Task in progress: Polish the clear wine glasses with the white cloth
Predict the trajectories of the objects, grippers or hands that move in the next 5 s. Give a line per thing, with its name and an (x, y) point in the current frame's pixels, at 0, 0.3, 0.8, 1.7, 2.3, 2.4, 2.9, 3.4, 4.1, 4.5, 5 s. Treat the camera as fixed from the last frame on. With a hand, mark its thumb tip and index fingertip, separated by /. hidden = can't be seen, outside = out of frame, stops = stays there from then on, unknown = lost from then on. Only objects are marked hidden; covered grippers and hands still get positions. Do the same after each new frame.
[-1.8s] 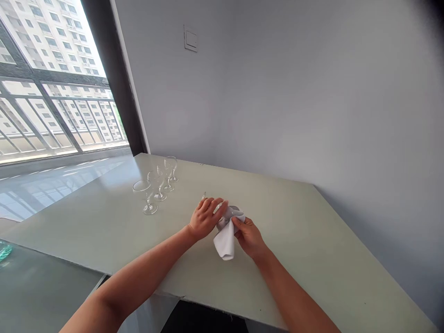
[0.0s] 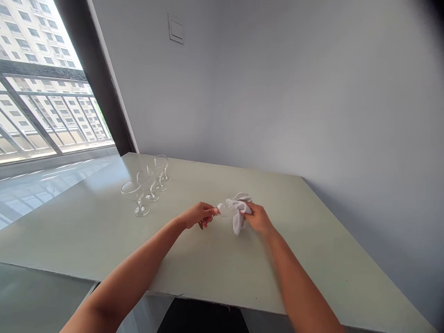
white cloth: (237, 212) (223, 209) (230, 217) (220, 236) (210, 233) (212, 236) (205, 247) (208, 243) (208, 243) (208, 243) (202, 238)
clear wine glass: (221, 210) (214, 211) (224, 210) (211, 207) (207, 201) (208, 198) (202, 197) (211, 202) (294, 189) stops
left hand: (217, 210)/(217, 217) (213, 213)/(212, 220) (224, 218)/(225, 213) (220, 208)/(217, 200) (213, 198)/(215, 203) (208, 194)/(215, 200) (207, 193)/(199, 186) (220, 210)/(209, 192) (225, 224)/(223, 208) (218, 214)/(218, 203) (140, 209)/(126, 206)
right hand: (242, 211)/(237, 207) (219, 226)/(216, 208) (248, 202)/(232, 204) (218, 224)/(215, 223) (216, 231)/(207, 227) (220, 223)/(218, 220) (210, 234)/(210, 227) (214, 209)/(215, 211) (284, 194)/(284, 195) (287, 195)/(291, 193) (203, 219)/(203, 212)

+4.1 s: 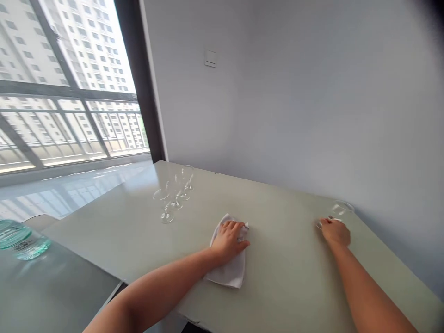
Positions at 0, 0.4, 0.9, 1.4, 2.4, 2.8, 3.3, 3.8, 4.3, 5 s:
white cloth: (230, 265) (230, 265) (222, 255) (230, 255) (272, 226) (242, 235) (244, 259) (248, 255) (249, 256) (245, 252)
clear wine glass: (164, 203) (164, 203) (164, 203) (167, 208) (229, 205) (235, 225) (240, 228) (244, 226) (245, 226) (242, 230)
left hand: (248, 244)/(246, 225) (241, 232)/(241, 220) (167, 216)/(156, 211) (176, 209)/(173, 205) (226, 212)/(223, 204) (234, 224)/(235, 211) (243, 237)/(243, 218) (244, 235)/(245, 220) (244, 235)/(247, 220) (239, 235)/(237, 229)
right hand: (321, 220)/(320, 221) (325, 221)/(331, 220) (226, 235)/(225, 227) (230, 237)/(230, 240) (287, 219)/(277, 215) (243, 237)/(237, 227) (251, 239)/(247, 240) (256, 233)/(249, 231) (256, 234)/(249, 231) (252, 243)/(242, 235)

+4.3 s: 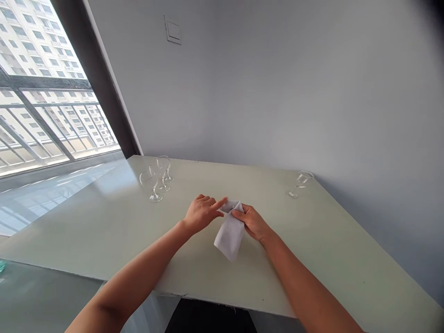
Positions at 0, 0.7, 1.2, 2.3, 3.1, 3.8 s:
white cloth: (230, 232) (227, 230) (241, 202) (232, 219) (222, 242) (221, 229)
clear wine glass: (225, 207) (222, 211) (215, 193) (227, 198) (217, 199) (206, 193)
left hand: (224, 215)/(227, 201) (220, 215)/(218, 211) (210, 200)/(207, 197) (221, 210)/(225, 200) (225, 207)/(220, 198) (218, 201)/(205, 188)
right hand: (234, 212)/(228, 210) (232, 221)/(221, 216) (246, 209)/(235, 200) (247, 200)/(227, 203) (221, 223)/(219, 222) (223, 215)/(223, 220)

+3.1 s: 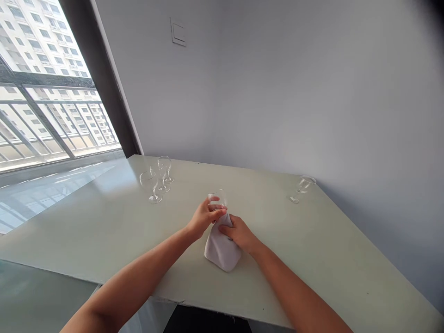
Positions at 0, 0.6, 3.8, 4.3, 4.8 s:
white cloth: (221, 246) (221, 232) hidden hidden (219, 257)
clear wine glass: (218, 202) (207, 195) (286, 189) stops
left hand: (226, 210)/(220, 200) (219, 204)/(206, 190) unknown
right hand: (221, 227)/(219, 225) (224, 218)/(223, 223) (277, 199)/(278, 203) (277, 198)/(276, 202) (279, 198)/(279, 195)

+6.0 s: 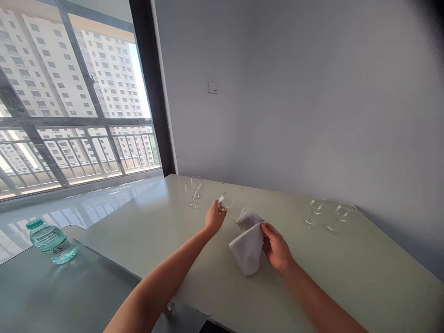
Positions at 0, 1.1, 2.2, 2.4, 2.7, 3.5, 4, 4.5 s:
white cloth: (248, 243) (259, 250) (254, 252) (257, 242) (274, 227) (270, 227) (271, 237) (263, 249)
clear wine glass: (225, 201) (254, 229) (252, 231) (245, 237) (238, 214) (270, 225) (281, 223) (259, 225)
left hand: (224, 211)/(223, 207) (248, 232)/(254, 222) (247, 235)/(242, 235) (241, 236)/(233, 245) (229, 218)/(223, 225) (256, 234)/(257, 222) (262, 240)/(269, 220) (266, 233)/(262, 226)
right hand: (262, 226)/(261, 230) (267, 234)/(262, 242) (259, 247)/(258, 251) (262, 247)/(253, 251) (276, 239)/(265, 227) (287, 224)/(281, 222) (268, 234)/(263, 229) (261, 242)/(257, 243)

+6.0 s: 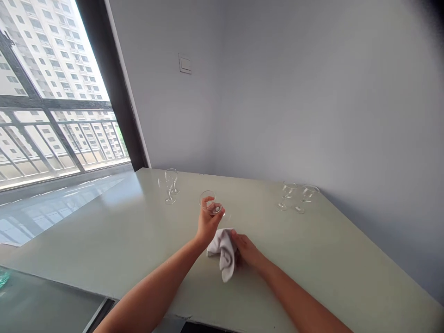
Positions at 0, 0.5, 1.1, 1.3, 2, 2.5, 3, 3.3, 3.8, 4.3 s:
white cloth: (223, 252) (224, 262) (224, 262) (224, 262) (224, 262) (223, 262) (225, 263) (246, 231) (238, 234) (233, 246)
clear wine glass: (212, 203) (223, 204) (275, 191) (276, 193) stops
clear wine glass: (166, 189) (166, 189) (166, 189) (166, 189) (166, 189) (167, 190) (191, 189) (206, 197) (223, 213) (225, 222)
left hand: (224, 209)/(215, 202) (230, 216)/(223, 205) (234, 227)/(232, 218) (233, 227)/(233, 218) (181, 198)/(171, 197) (175, 192)/(169, 190) (197, 197)/(193, 194) (208, 205)/(205, 199) (228, 219)/(222, 203) (227, 225)/(232, 211)
right hand: (233, 231)/(228, 245) (229, 215)/(229, 221) (269, 203)/(269, 207) (270, 202)/(270, 206) (274, 210)/(276, 210) (226, 235)/(221, 236) (223, 235)/(229, 237) (256, 210)/(251, 212) (252, 217)/(248, 218) (233, 232)/(227, 221)

